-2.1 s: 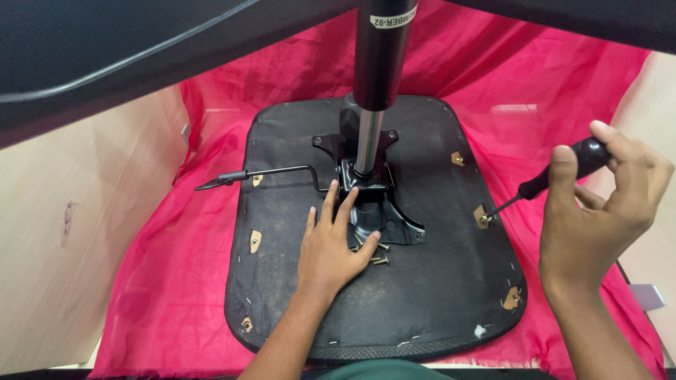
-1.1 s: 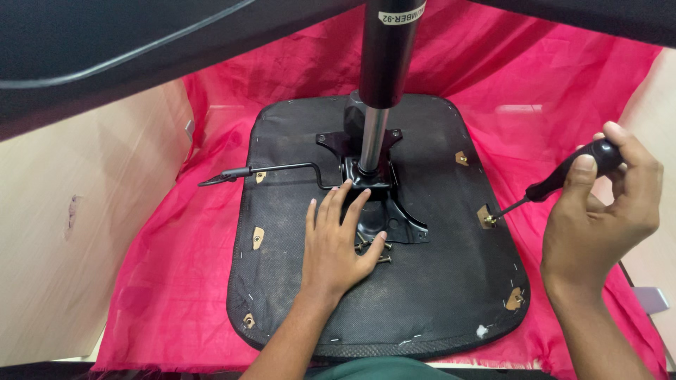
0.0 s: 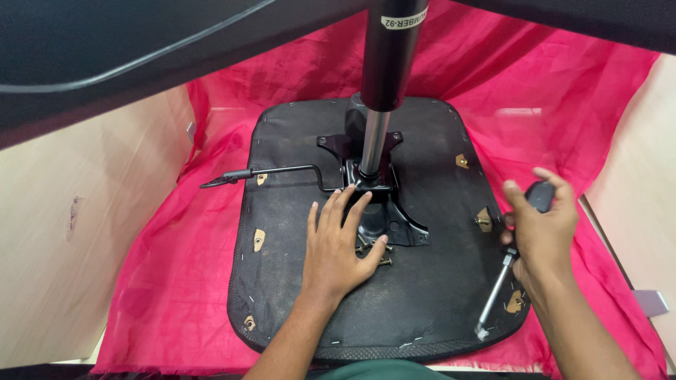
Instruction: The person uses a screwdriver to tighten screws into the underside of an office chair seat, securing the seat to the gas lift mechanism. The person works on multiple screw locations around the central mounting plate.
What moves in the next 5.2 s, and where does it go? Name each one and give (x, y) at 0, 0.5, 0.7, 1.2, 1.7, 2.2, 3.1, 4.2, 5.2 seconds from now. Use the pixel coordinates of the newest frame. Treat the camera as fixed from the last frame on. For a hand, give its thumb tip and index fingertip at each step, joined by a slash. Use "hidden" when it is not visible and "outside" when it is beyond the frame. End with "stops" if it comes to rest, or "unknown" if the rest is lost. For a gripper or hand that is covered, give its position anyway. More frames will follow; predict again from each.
black-handled screwdriver: (517, 245) (498, 268) (498, 269) (501, 271) (493, 265) (460, 274) (462, 267) (472, 206) (511, 157)
brass screw: (482, 221) (482, 217) (481, 218) (482, 217) (443, 221) (399, 226) (385, 245) (388, 249) hidden
left hand: (383, 241)/(366, 194) (382, 240)/(365, 193) (382, 240)/(365, 193) (382, 239)/(364, 191) (382, 238)/(369, 195) (387, 244)/(388, 225) (381, 249)/(374, 241) (377, 256)/(379, 242) (382, 258)/(383, 233)
right hand: (510, 184)/(534, 172) (486, 211)/(485, 216) (486, 214)/(484, 219) (486, 214)/(484, 220) (456, 205)/(452, 214) (408, 227)/(401, 233) (419, 210)/(415, 213) (463, 174)/(489, 134) (499, 153)/(557, 121)

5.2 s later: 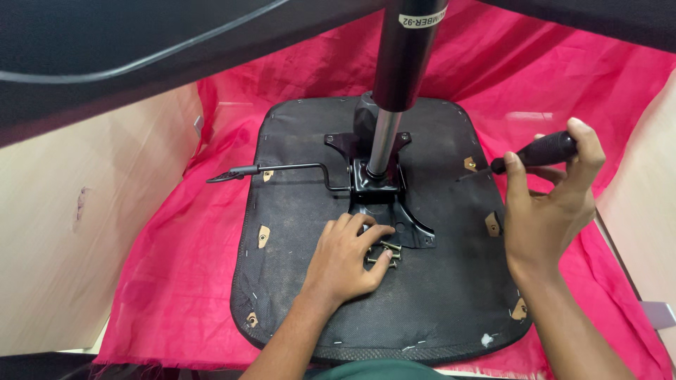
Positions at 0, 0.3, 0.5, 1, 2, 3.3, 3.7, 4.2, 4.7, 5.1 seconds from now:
black-handled screwdriver: (522, 158) (523, 150) (522, 151) (515, 134) (514, 123) (522, 119) stops
right hand: (509, 154)/(571, 123) (517, 147)/(556, 124) (515, 151)/(551, 133) (520, 119)/(542, 99) (526, 100)/(536, 81) (537, 98)/(554, 70) (544, 94)/(551, 65) (548, 104)/(574, 66) (547, 105)/(566, 71) (555, 104)/(567, 74)

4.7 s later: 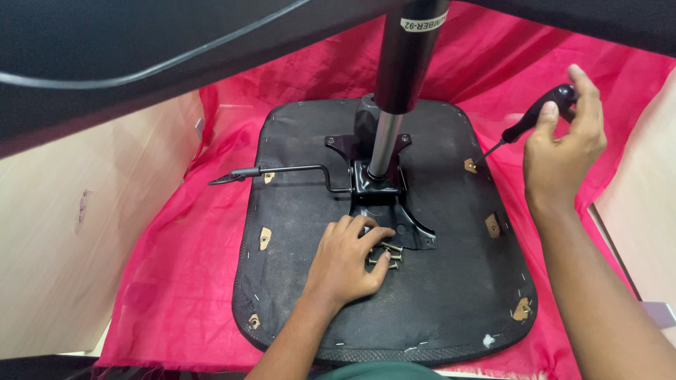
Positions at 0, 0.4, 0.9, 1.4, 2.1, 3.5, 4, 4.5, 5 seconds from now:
right hand: (549, 107)/(568, 73) (557, 106)/(568, 76) (565, 107)/(584, 67) (554, 100)/(563, 74) (550, 107)/(579, 72) (537, 104)/(559, 88) (547, 102)/(559, 83) (558, 108)/(588, 68) (550, 99)/(568, 72)

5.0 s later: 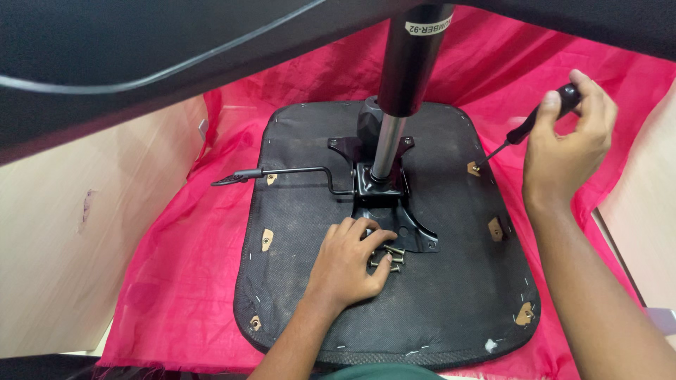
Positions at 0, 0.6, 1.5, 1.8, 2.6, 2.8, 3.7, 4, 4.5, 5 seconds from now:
right hand: (555, 100)/(574, 73) (556, 103)/(568, 83) (559, 93)/(577, 64) (559, 101)/(595, 59) (556, 99)/(581, 66) (544, 93)/(563, 80) (553, 97)/(566, 77) (547, 94)/(567, 82) (550, 100)/(568, 82) (550, 94)/(566, 77)

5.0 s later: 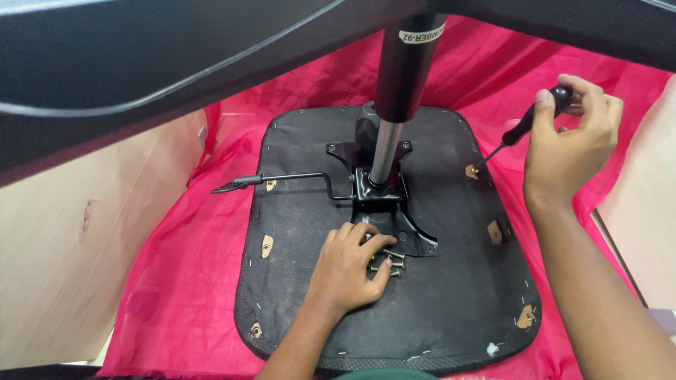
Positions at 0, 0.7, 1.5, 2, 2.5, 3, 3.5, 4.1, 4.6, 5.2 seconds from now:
right hand: (546, 98)/(561, 81) (550, 101)/(569, 80) (559, 102)/(573, 72) (551, 104)/(563, 80) (542, 96)/(553, 82) (554, 102)/(561, 77) (561, 101)/(575, 66) (539, 105)/(556, 90) (553, 99)/(575, 66) (540, 102)/(560, 83)

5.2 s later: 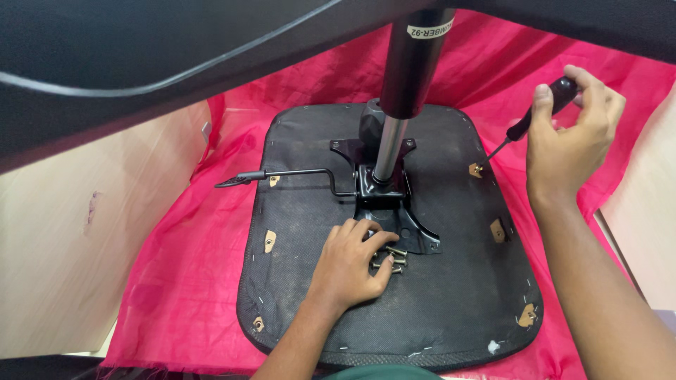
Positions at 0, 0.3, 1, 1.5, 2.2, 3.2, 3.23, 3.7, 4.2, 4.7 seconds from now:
right hand: (547, 98)/(567, 79) (560, 98)/(573, 68) (561, 98)/(583, 61) (559, 94)/(574, 67) (558, 96)/(574, 62) (561, 95)/(573, 70) (556, 96)/(572, 72) (548, 99)/(575, 79) (541, 98)/(563, 81) (554, 103)/(571, 77)

